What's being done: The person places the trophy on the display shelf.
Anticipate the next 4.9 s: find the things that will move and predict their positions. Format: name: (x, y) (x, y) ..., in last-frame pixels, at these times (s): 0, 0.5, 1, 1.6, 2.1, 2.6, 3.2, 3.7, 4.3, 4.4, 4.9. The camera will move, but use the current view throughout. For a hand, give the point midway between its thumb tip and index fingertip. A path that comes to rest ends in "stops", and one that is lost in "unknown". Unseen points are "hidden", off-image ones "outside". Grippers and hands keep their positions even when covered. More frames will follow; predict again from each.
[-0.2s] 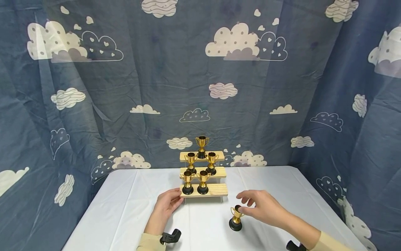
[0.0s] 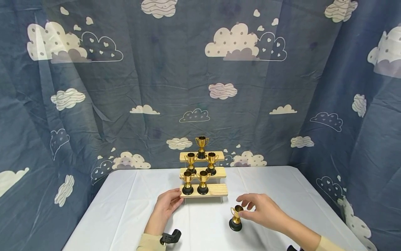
small gold trophy with black base: (236, 218) (237, 218) (236, 218) (236, 218) (236, 218) (237, 218) (237, 217) (236, 214) (233, 208) (232, 207) (229, 203)
right hand: (241, 207) (240, 209) (239, 209) (239, 210) (239, 210) (240, 209) (240, 208) (240, 204) (238, 199) (237, 198) (234, 194)

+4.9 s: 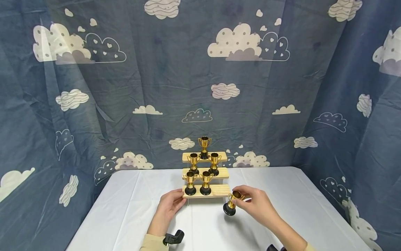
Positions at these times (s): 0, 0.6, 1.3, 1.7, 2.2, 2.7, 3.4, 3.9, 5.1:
small gold trophy with black base: (232, 204) (229, 194) (227, 188) (226, 185) (223, 182) stops
right hand: (237, 194) (234, 187) (233, 180) (231, 177) (228, 173) (225, 173) (224, 174) (225, 174) (235, 179)

